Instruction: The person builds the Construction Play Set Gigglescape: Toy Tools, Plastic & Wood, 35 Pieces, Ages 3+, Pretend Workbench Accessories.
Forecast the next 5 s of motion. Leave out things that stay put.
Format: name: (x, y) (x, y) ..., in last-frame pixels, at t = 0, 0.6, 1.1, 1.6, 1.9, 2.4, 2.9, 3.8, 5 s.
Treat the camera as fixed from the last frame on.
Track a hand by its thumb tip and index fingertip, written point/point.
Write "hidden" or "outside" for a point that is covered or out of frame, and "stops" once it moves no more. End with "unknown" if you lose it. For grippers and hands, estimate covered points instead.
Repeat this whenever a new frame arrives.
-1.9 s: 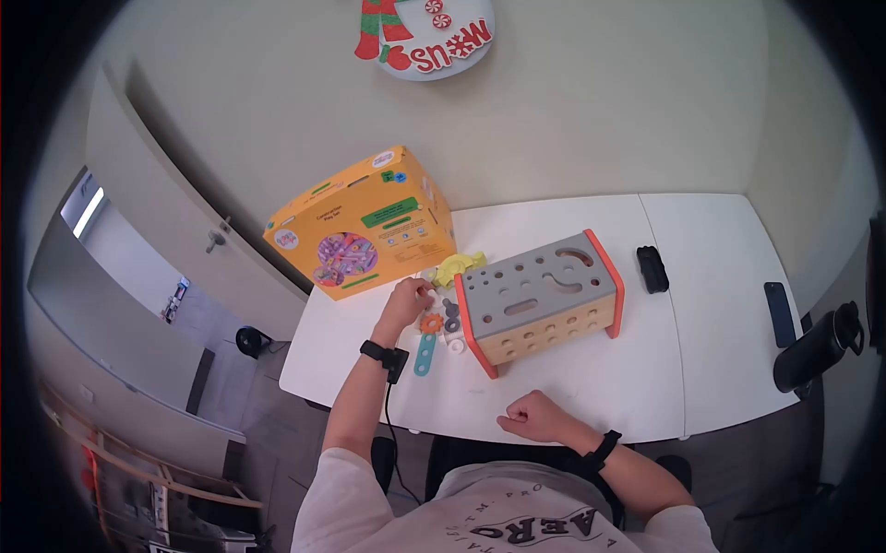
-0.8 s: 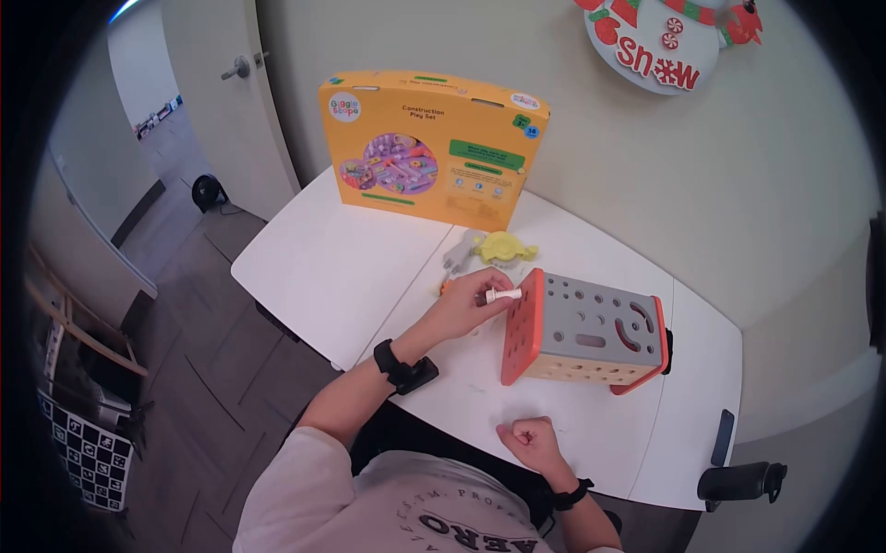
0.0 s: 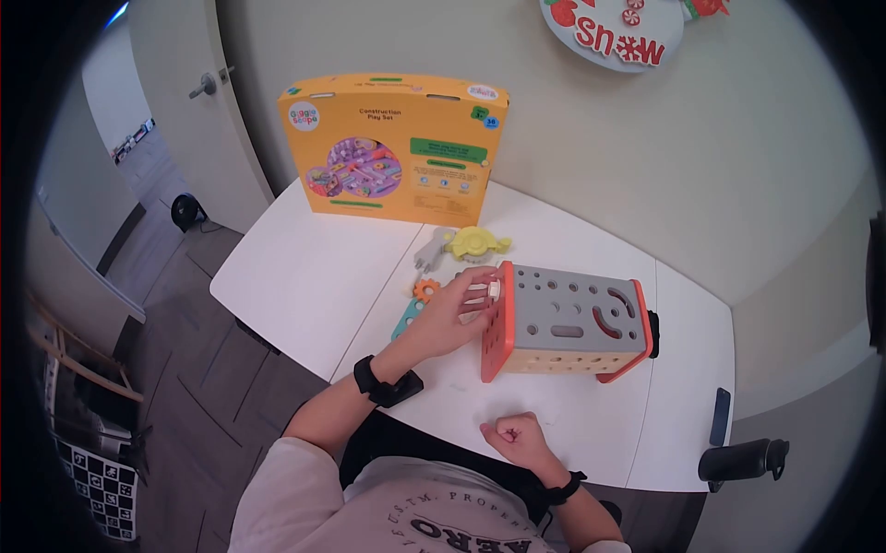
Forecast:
orange toy gear: (425, 289) (425, 289) (434, 291) (436, 285) (442, 305) (487, 428) (484, 416) (485, 412) (488, 406)
white toy bolt: hidden hidden hidden hidden hidden (412, 287) (428, 316) (466, 382) (492, 407)
left hand: (492, 312)/(497, 273) (412, 295)/(410, 287) (428, 303)/(431, 286) (433, 298)/(432, 282) (444, 323)/(443, 297) (474, 435)/(486, 419) (426, 302)/(427, 290) (462, 389)/(473, 384) (495, 402)/(505, 384)

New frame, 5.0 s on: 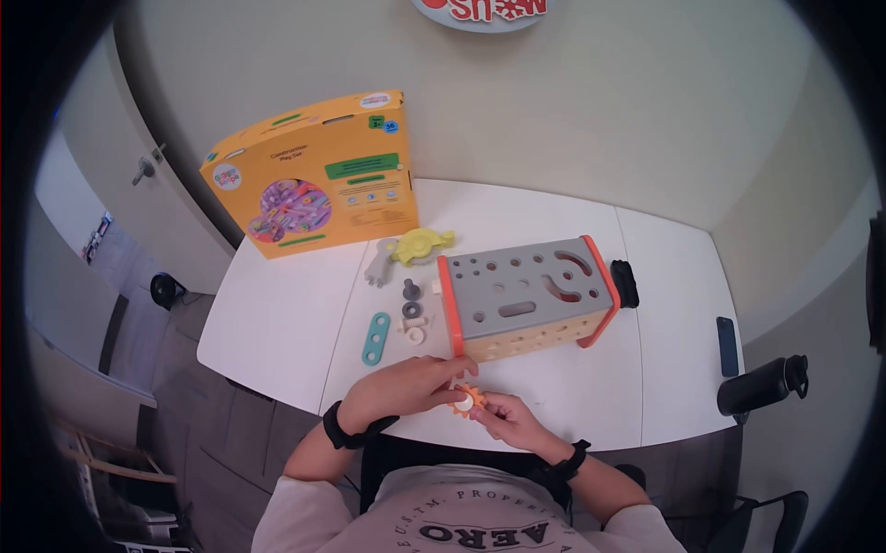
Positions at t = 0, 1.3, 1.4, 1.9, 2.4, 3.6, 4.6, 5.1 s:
orange toy gear: (467, 401) (517, 368) (521, 364) (517, 367) (513, 366) (517, 353) (513, 346) (513, 346)
white toy bolt: (464, 402) (516, 367) (520, 363) (517, 364) (513, 365) (518, 359) stops
left hand: (464, 397)/(471, 376) (466, 359)/(475, 323) (463, 357)/(474, 321) (459, 353)/(474, 323) (460, 358)/(474, 322) (457, 359)/(473, 323) (398, 306)/(399, 285) (415, 295)/(406, 286)
right hand: (473, 411)/(470, 418) (514, 382)/(541, 388) (518, 378)/(543, 384) (516, 381)/(543, 386) (513, 382)/(543, 386) (521, 367)/(529, 365) (513, 385)/(529, 393) (524, 389)/(538, 394)

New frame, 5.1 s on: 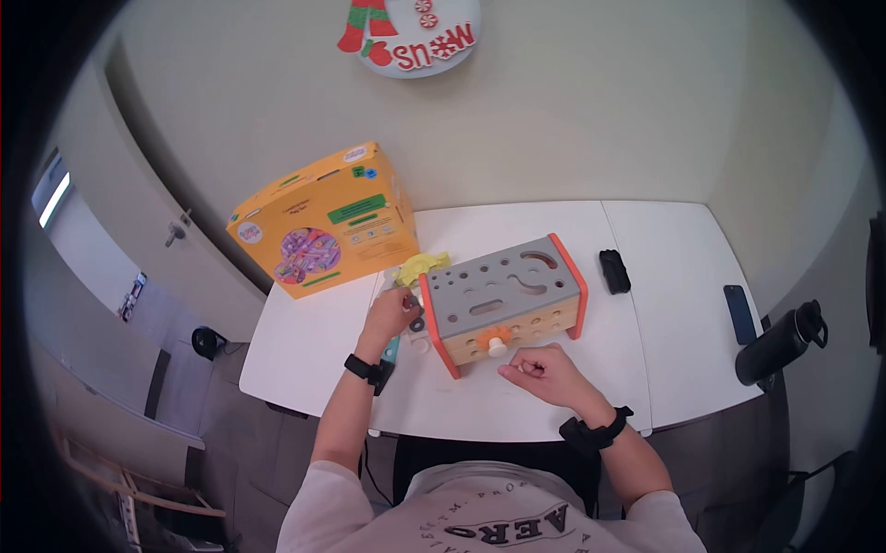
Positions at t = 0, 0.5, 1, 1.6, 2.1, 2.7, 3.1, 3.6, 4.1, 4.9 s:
orange toy gear: (494, 339) (494, 339) (494, 339) (494, 339) (494, 337) (486, 342) (471, 352) (471, 353) (476, 359) (460, 270)
white toy bolt: (497, 347) (497, 347) (497, 347) (497, 347) (497, 345) (489, 350) (473, 361) (472, 361) (475, 365) (457, 259)
gray toy bolt: (410, 303) (450, 355) (491, 356) (546, 328) (539, 321) (532, 327) (521, 348) (520, 349) (524, 352) (507, 259)
left hand: (417, 310)/(409, 304) (446, 359)/(446, 347) (476, 368)/(478, 345) (446, 351)/(447, 315) (445, 351)/(448, 318) (442, 351)/(437, 323) (429, 342)/(417, 302) (432, 331)/(426, 308) (409, 311)/(414, 299) (390, 303)/(397, 288)
right hand: (501, 372)/(518, 376) (492, 385)/(495, 376) (496, 385)/(506, 381) (547, 343)/(568, 355) (542, 323)/(561, 339) (581, 294)/(583, 316) (581, 292)/(574, 303) (579, 293)/(576, 310) (582, 294)/(572, 301) (590, 294)/(577, 284)

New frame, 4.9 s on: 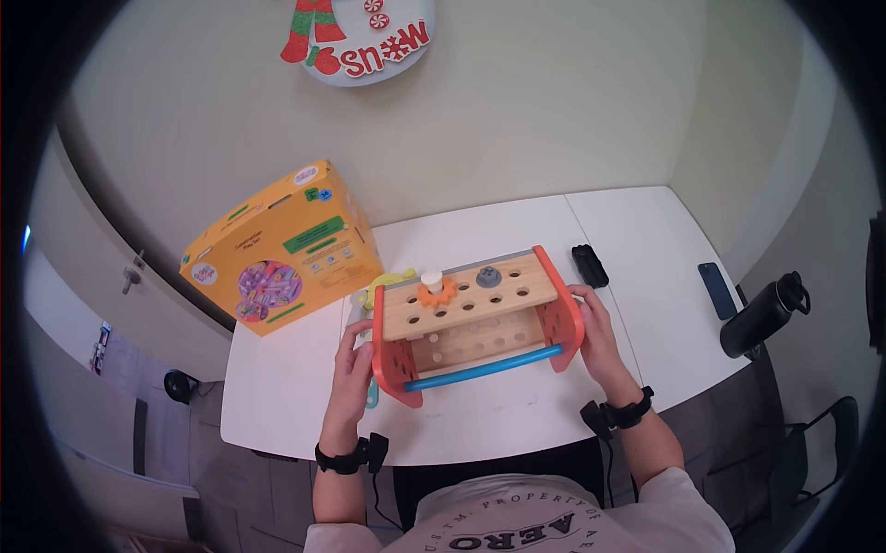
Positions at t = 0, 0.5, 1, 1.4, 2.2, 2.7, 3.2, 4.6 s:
wooden toy toolbox with red ends: (476, 325) (473, 338) (483, 340) stops
white toy bolt: (432, 281) (450, 330) (455, 322) (455, 325) hidden hidden hidden (431, 330)
gray toy bolt: (489, 276) (490, 321) (493, 312) (490, 312) hidden hidden hidden (450, 325)
white toy nut: hidden hidden hidden hidden (400, 372) (389, 364) (375, 354) hidden
left hand: (366, 339)/(371, 320) (360, 337)/(376, 326) (387, 343)/(397, 334) (398, 347)/(403, 335) (391, 372)/(389, 358) (402, 381)/(399, 370) (388, 364)/(379, 357) (437, 405)/(390, 341)
right hand: (580, 301)/(562, 291) (583, 296)/(558, 297) (571, 297)/(556, 309) (572, 298)/(557, 311) (563, 310)/(568, 303) (558, 313)/(564, 304) (568, 307)/(574, 301) (433, 381)/(437, 367)

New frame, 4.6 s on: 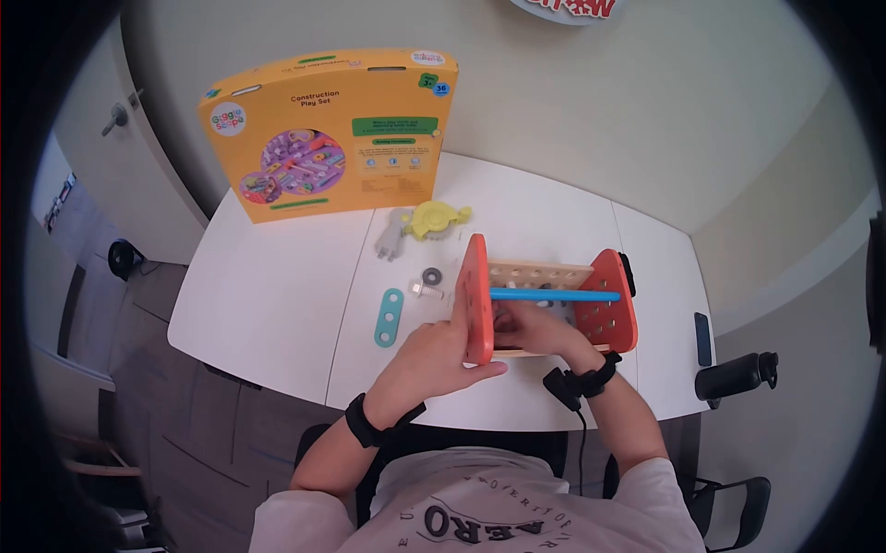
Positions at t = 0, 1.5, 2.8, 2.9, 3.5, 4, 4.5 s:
left hand: (506, 367)/(460, 279) (502, 337)/(468, 264) (502, 336)/(470, 266) stops
right hand: (482, 337)/(487, 322) (498, 345)/(490, 334) (487, 324)/(482, 311) (486, 329)/(479, 313) (494, 341)/(481, 321) (507, 332)/(486, 317) (503, 329)/(486, 313)

